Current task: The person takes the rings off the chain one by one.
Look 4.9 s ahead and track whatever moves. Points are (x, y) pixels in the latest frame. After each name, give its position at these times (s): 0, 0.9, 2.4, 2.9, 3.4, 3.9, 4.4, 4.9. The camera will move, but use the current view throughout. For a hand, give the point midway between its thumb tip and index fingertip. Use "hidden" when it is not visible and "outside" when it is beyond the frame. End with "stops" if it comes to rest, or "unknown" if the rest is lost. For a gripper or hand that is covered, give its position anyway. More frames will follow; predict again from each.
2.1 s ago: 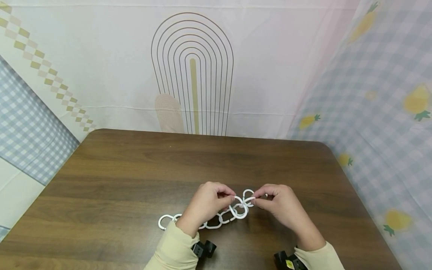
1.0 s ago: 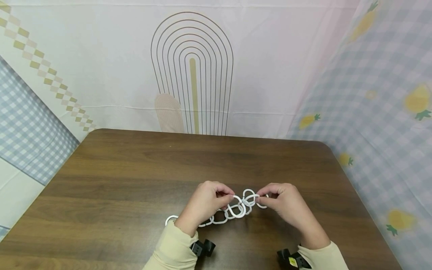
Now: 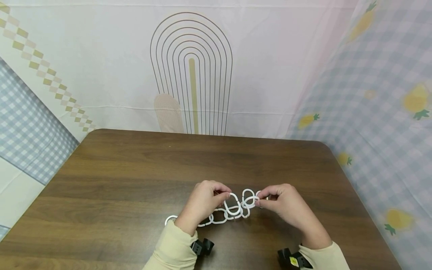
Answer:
white plastic C-ring: (232, 204) (232, 203) (232, 197) (234, 194) stops

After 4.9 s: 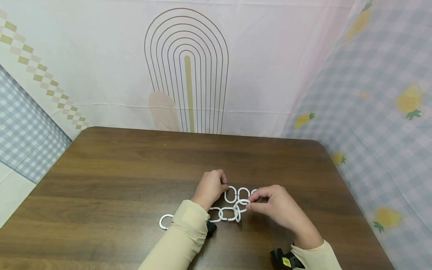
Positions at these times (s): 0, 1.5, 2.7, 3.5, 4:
white plastic C-ring: (237, 214) (237, 211) (234, 209) (229, 206) (228, 204)
left hand: (228, 186) (236, 201) (234, 202) (230, 199) (228, 198)

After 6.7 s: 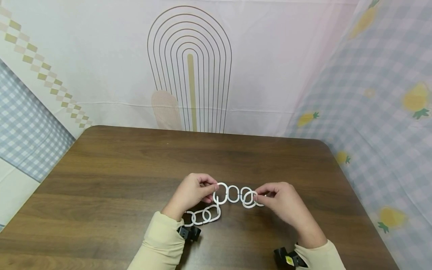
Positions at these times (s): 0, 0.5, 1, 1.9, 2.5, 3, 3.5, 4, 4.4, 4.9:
white plastic C-ring: (250, 200) (256, 198) (259, 197) (267, 197) (273, 198) stops
right hand: (255, 196) (259, 191) (263, 191) (271, 192) (278, 193) (278, 194) (277, 195) (277, 194) (275, 193) (271, 193)

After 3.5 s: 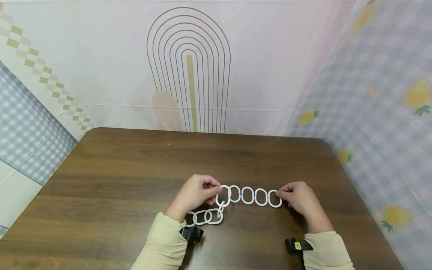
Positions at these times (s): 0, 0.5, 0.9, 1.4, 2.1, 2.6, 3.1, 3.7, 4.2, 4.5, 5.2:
white plastic ring chain: (207, 217) (206, 217) (206, 217) (207, 216) (209, 215) (210, 212) (212, 211) (216, 209) stops
white plastic C-ring: (223, 196) (223, 196) (223, 195) (224, 194) (226, 192) (228, 190) stops
right hand: (279, 194) (278, 193) (276, 193) (272, 193) (267, 193) (265, 194) (261, 194) (257, 195) (252, 192) (244, 192) (237, 198)

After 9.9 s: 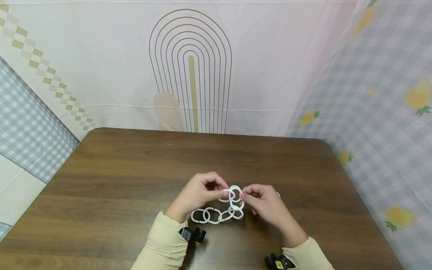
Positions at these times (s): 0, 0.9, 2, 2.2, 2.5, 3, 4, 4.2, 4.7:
white plastic C-ring: (225, 195) (226, 195) (217, 189) (216, 190) (216, 191) (216, 193) (220, 193) stops
left hand: (230, 192) (228, 192) (219, 182) (217, 183) (216, 185) (216, 187) (219, 187) stops

